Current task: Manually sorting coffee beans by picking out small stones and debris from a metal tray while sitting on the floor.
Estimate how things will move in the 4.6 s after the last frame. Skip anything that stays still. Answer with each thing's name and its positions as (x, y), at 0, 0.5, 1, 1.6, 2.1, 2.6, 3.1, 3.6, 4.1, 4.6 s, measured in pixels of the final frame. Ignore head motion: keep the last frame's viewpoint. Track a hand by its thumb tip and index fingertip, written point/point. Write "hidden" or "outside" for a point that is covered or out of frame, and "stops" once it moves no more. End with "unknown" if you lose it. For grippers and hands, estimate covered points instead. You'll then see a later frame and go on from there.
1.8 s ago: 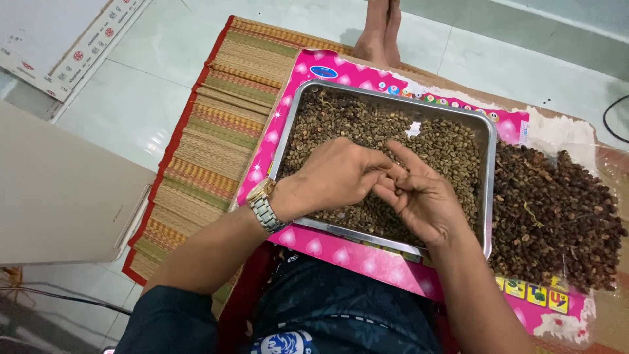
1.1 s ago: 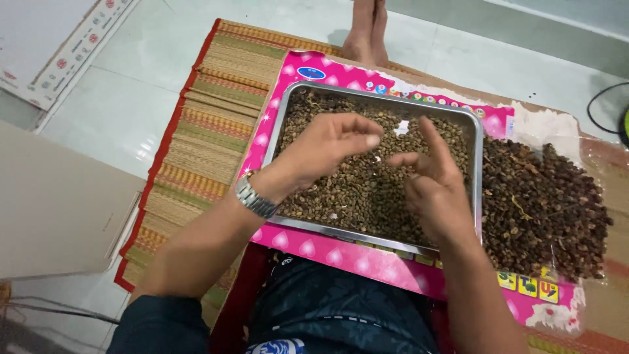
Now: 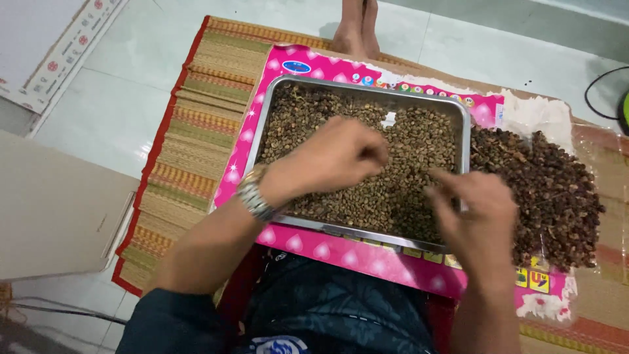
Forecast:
left hand: (375, 166)/(380, 171) (319, 212)/(313, 204) (311, 199)/(312, 201) (319, 188)/(327, 186) (328, 175)/(318, 186) (326, 177)/(327, 183) (321, 179)/(324, 184) (321, 187)/(326, 185) (328, 162)/(325, 171) (319, 183)/(323, 181)
right hand: (434, 189)/(433, 174) (353, 189)/(351, 187) (356, 186)/(362, 186) (355, 187)/(352, 181) (358, 185)/(362, 184) (383, 161)/(382, 157) (368, 177)/(367, 171) (368, 179)/(364, 169) (368, 176)/(365, 169) (364, 183)/(360, 173)

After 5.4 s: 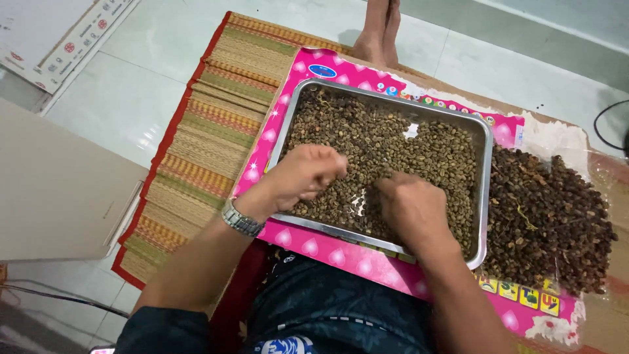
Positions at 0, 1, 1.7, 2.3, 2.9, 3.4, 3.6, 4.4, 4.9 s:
left hand: (341, 158)/(336, 173) (342, 173)/(342, 179) (337, 200)/(334, 201) (344, 187)/(352, 186) (349, 183)/(342, 188) (347, 160)/(347, 162) (330, 145)/(340, 159) (375, 174)/(375, 182) (362, 152)/(366, 152)
right hand: (382, 190)/(388, 197) (364, 222)/(361, 213) (381, 190)/(376, 181) (384, 204)/(392, 206) (380, 200)/(383, 203) (401, 175)/(400, 172) (408, 167)/(407, 160) (429, 159)/(425, 144) (389, 188)/(385, 180)

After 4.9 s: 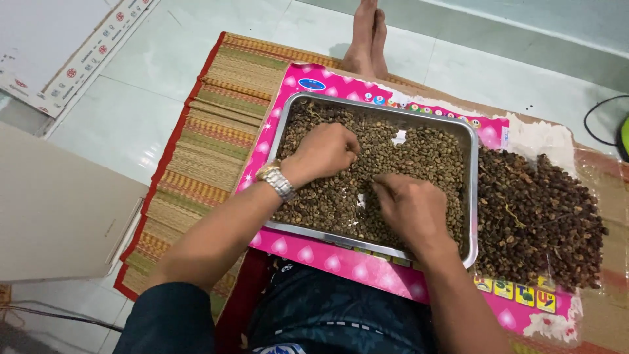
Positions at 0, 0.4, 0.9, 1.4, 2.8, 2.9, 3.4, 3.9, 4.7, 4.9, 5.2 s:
left hand: (351, 156)/(355, 156) (352, 164)/(352, 166) (343, 171)/(346, 169) (350, 166)/(346, 171) (513, 116)/(502, 146) (569, 131)/(564, 146) (519, 247)/(506, 246) (383, 246)/(374, 255) (327, 177)/(329, 167) (328, 171)/(325, 172) (333, 165)/(337, 163)
right hand: (379, 190)/(374, 183) (381, 196)/(375, 190) (379, 191)/(375, 186) (381, 190)/(376, 184) (374, 194)/(394, 210) (375, 195)/(393, 208) (374, 193)/(382, 192) (376, 187)/(377, 181) stops

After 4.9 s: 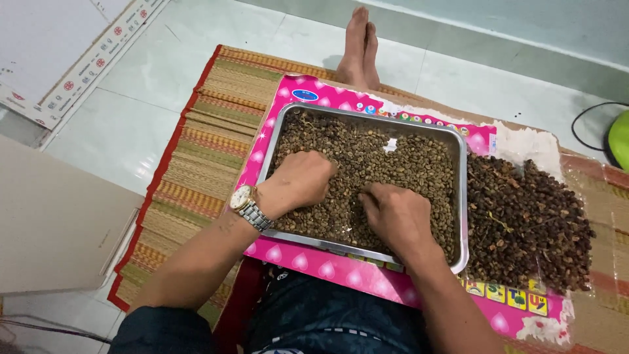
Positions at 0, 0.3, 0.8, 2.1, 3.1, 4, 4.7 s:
left hand: (319, 179)/(317, 180) (324, 173)/(327, 171) (351, 161)/(348, 158) (344, 132)/(344, 147) (351, 154)/(355, 155) (358, 159)/(360, 155) (360, 144)/(357, 148)
right hand: (366, 197)/(366, 190) (365, 198)/(366, 191) (373, 195)/(374, 190) (375, 175)/(379, 175) (406, 157)/(400, 148) (421, 139)/(408, 135) (421, 140)/(411, 135)

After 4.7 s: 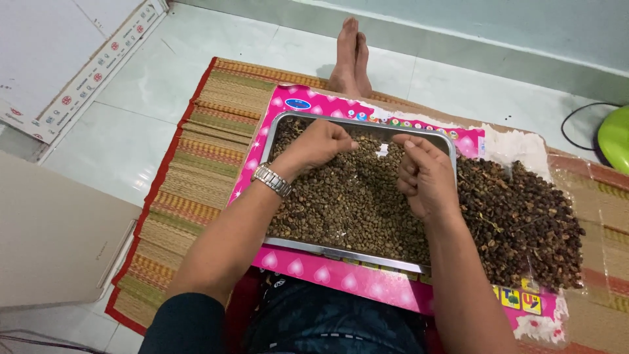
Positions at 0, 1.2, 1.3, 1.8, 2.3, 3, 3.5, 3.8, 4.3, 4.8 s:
left hand: (350, 148)/(348, 153) (349, 133)/(348, 140) (352, 142)/(350, 147) (358, 167)/(354, 165) (356, 143)/(351, 150) (349, 166)/(346, 170) (352, 138)/(351, 144) (356, 163)/(359, 163) (353, 161)/(345, 171) (362, 152)/(358, 162)
right hand: (407, 143)/(398, 138) (406, 143)/(396, 135) (406, 143)/(396, 136) (406, 143)/(395, 136) (407, 143)/(397, 134) (406, 143)/(397, 135) (407, 142)/(398, 133) (406, 142)/(397, 134) (402, 146)/(394, 138) (386, 177)/(381, 172)

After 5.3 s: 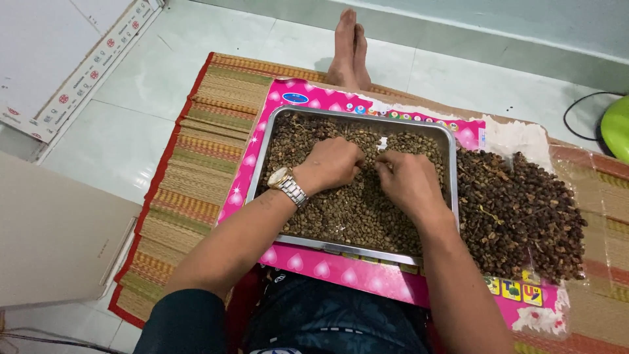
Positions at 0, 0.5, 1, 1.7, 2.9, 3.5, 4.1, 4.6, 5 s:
small handful of dark coffee debris: hidden hidden hidden (335, 139) (388, 174) hidden hidden hidden hidden
left hand: (354, 168)/(352, 169) (357, 156)/(359, 162) (358, 164)/(359, 166) (350, 126)/(340, 131) (378, 126)/(416, 117) (356, 161)/(357, 158) (320, 186)/(326, 181) stops
right hand: (386, 164)/(380, 158) (387, 162)/(383, 158) (386, 164)/(380, 160) (398, 140)/(386, 136) (411, 146)/(384, 149) (531, 144)/(475, 135) (432, 184)/(431, 170) (353, 186)/(353, 182) (395, 190)/(396, 189)

